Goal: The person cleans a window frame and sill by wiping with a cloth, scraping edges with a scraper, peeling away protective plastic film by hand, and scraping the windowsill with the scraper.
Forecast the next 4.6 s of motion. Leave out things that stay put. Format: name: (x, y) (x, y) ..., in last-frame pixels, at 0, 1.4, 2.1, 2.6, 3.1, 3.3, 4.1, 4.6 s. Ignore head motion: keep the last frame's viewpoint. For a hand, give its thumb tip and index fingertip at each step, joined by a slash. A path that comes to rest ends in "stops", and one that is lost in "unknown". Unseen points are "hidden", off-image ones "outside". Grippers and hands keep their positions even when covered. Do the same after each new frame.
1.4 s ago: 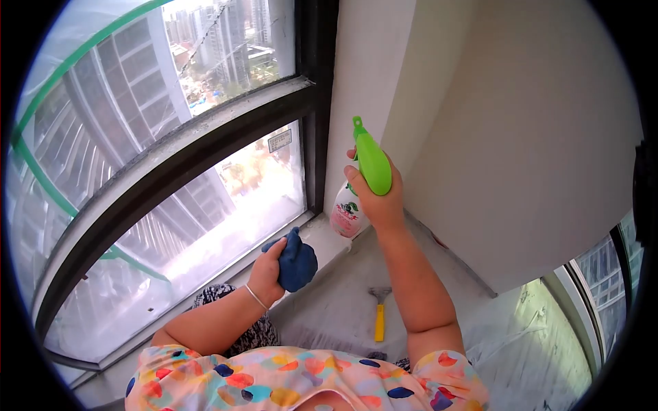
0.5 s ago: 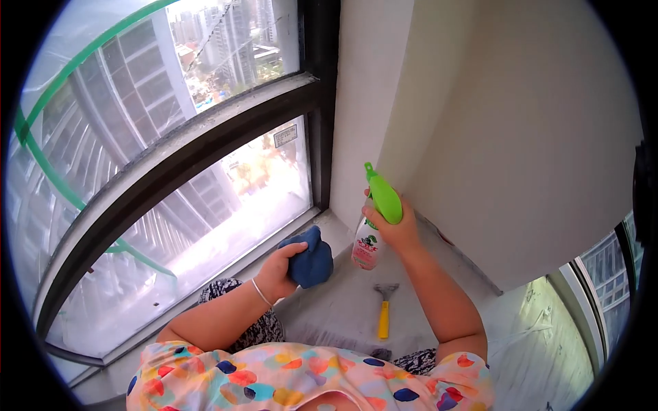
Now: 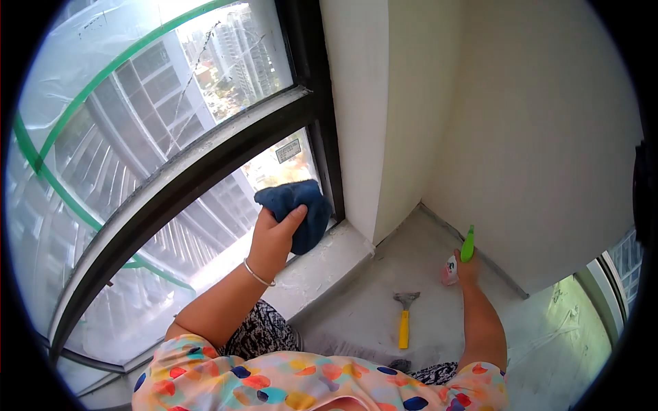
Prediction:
spray bottle with green trigger head: (458, 261) (472, 276) (481, 293) stops
blue cloth: (300, 211) (317, 103) (329, 187) (331, 207) (338, 259) (321, 268) (320, 297) (321, 286)
scraper with yellow handle: (405, 320) (405, 320) (405, 320) (405, 320) (405, 320) (405, 320) (390, 296) (340, 232)
left hand: (301, 207)/(299, 194) (330, 119)/(328, 111) (333, 202)/(337, 196) (335, 214)/(339, 207) (331, 250)/(335, 252) (333, 264)/(326, 268) (314, 293)/(327, 285) (302, 289)/(319, 287)
right hand: (457, 250)/(466, 250) (479, 269)/(485, 268) (471, 300)/(471, 305) (476, 311)/(486, 301) (497, 303)/(497, 310) (490, 310)/(487, 314) (391, 302)/(393, 293) (352, 236)/(352, 236)

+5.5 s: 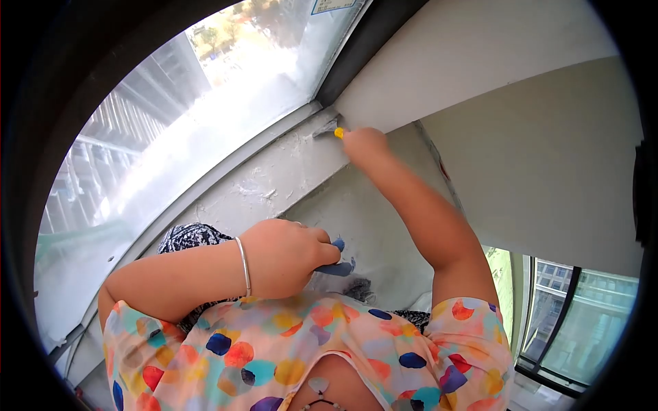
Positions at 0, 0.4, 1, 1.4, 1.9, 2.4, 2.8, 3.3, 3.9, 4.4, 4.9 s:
blue cloth: (335, 263) (336, 265) (343, 262) (348, 258) (345, 257) (342, 257) (341, 256) (340, 242) (325, 254) (306, 247) (276, 227)
scraper with yellow handle: (341, 134) (362, 165) (389, 195) (401, 204) stops
left hand: (305, 269)/(323, 260) (304, 269)/(326, 262) (313, 268)/(336, 260) (322, 264)/(344, 255) (319, 266)/(343, 254) unknown
right hand: (355, 149)/(353, 150) (380, 175)/(376, 171) (402, 208)/(403, 201) (366, 163)/(363, 152) (362, 150)/(361, 150) (355, 172)/(356, 166) (359, 167)/(360, 163) (353, 150)/(354, 151) (359, 152)/(359, 153) (323, 137)/(322, 145) (339, 154)/(341, 146)

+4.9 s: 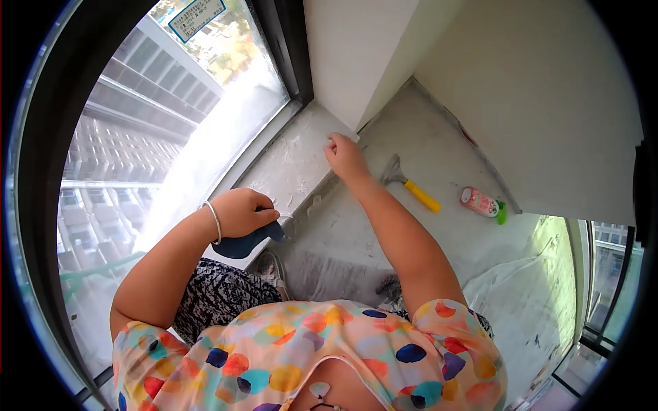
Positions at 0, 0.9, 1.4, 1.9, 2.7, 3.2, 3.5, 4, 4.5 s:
blue cloth: (247, 239) (265, 192) (285, 193) (288, 199) (254, 192) (231, 207) (225, 219) (227, 231) (230, 232)
scraper with yellow handle: (412, 188) (412, 188) (412, 188) (412, 188) (406, 180) (340, 136) (304, 112) stops
translucent protective plastic film: (298, 164) (302, 149) (317, 154) (303, 155) (281, 152) (258, 166) (246, 166) (242, 176) (245, 179)
left hand: (277, 215)/(271, 216) (283, 175)/(291, 151) (306, 171)/(301, 172) (297, 157)/(296, 179) (272, 161)/(265, 173) (244, 173)/(237, 187) (232, 185)/(229, 198) (231, 198)/(230, 208) (236, 201)/(235, 209)
right hand: (326, 149)/(328, 140) (311, 147)/(310, 151) (332, 154)/(333, 148) (306, 163)/(309, 164) (416, 204)/(421, 184) (366, 162)/(359, 141) (323, 129)/(320, 118) (319, 120)/(317, 113) (321, 128)/(322, 119)

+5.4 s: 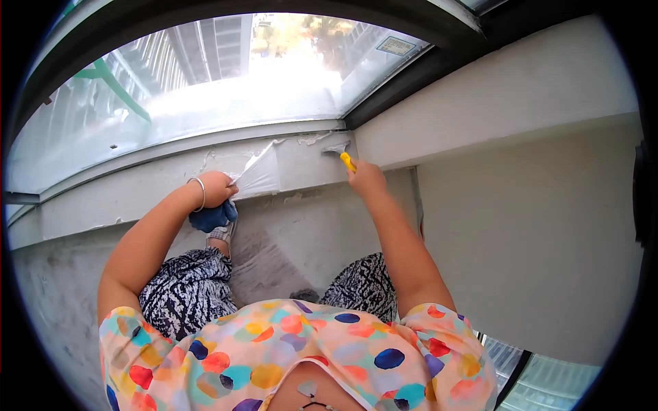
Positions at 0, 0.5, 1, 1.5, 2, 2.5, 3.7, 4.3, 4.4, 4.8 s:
scraper with yellow handle: (347, 159) (343, 157) (346, 158) (347, 157) (357, 138) (346, 138) (355, 141) (316, 148) (302, 154) (317, 144)
right hand: (349, 167)/(353, 158) (345, 175)/(351, 163) (349, 174)/(356, 164) (346, 154)/(354, 147) (352, 141)/(356, 139) (343, 143)/(346, 139) (348, 144)/(350, 142) (317, 151)/(318, 144) (302, 157)/(302, 149) (320, 148)/(322, 142)

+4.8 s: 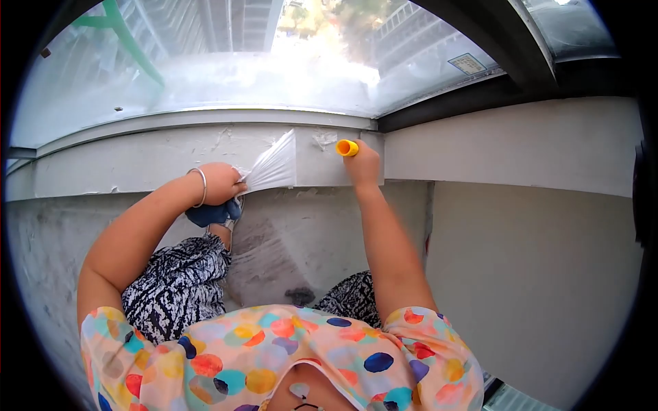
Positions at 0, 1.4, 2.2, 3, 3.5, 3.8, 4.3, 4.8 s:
blue cloth: (214, 212) (190, 200) (160, 215) (208, 218) (281, 215) (290, 191) (256, 186) (287, 181)
scraper with yellow handle: (350, 148) (340, 246) (323, 247) (335, 243) (339, 233) (358, 237) (377, 199) (392, 184)
translucent protective plastic film: (272, 165) (253, 158) (178, 166) (206, 145) (226, 174) stops
left hand: (245, 190)/(231, 190) (218, 170)/(206, 175) (171, 173)/(175, 176) (236, 186)/(242, 189) (296, 188)/(280, 199) (289, 167)/(286, 178) (272, 164)/(259, 176) (294, 161)/(282, 158)
right hand: (349, 150)/(352, 144) (344, 242)/(336, 234) (273, 152)/(278, 154) (335, 229)/(331, 226) (329, 220)/(329, 217) (345, 229)/(347, 217) (370, 179)/(358, 174) (374, 173)/(368, 168)

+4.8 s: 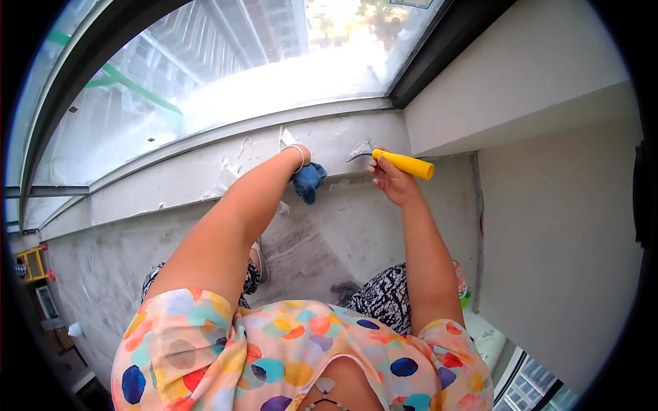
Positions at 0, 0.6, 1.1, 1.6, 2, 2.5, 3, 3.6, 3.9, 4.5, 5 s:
blue cloth: (307, 181) (263, 184) (247, 187) (275, 181) (225, 187) (168, 221) (113, 235) (238, 177) (260, 162) (199, 176) (150, 230)
scraper with yellow handle: (389, 160) (390, 142) (357, 141) (345, 142) (371, 141) (259, 176) (278, 183) (359, 162) (329, 208) (357, 179) (277, 159)
translucent protective plastic film: (226, 177) (276, 151) (271, 153) (278, 144) (240, 160) (194, 184) (113, 194) (141, 186) (141, 186) (219, 159) (178, 180)
left hand: (310, 160)/(300, 160) (273, 162)/(268, 165) (269, 165)/(251, 168) (285, 158)/(276, 158) (235, 161)/(227, 164) (165, 192)/(167, 199) (107, 212)/(115, 218) (250, 161)/(247, 158) (272, 144)/(261, 145) (201, 156)/(196, 162) (146, 211)/(151, 215)
right hand: (381, 155)/(375, 151) (376, 136)/(374, 139) (351, 137)/(351, 137) (337, 142)/(339, 142) (367, 136)/(367, 139) (274, 170)/(279, 164) (289, 173)/(296, 161) (363, 158)/(372, 150) (328, 198)/(333, 186) (357, 171)/(363, 157) (292, 156)/(295, 150)

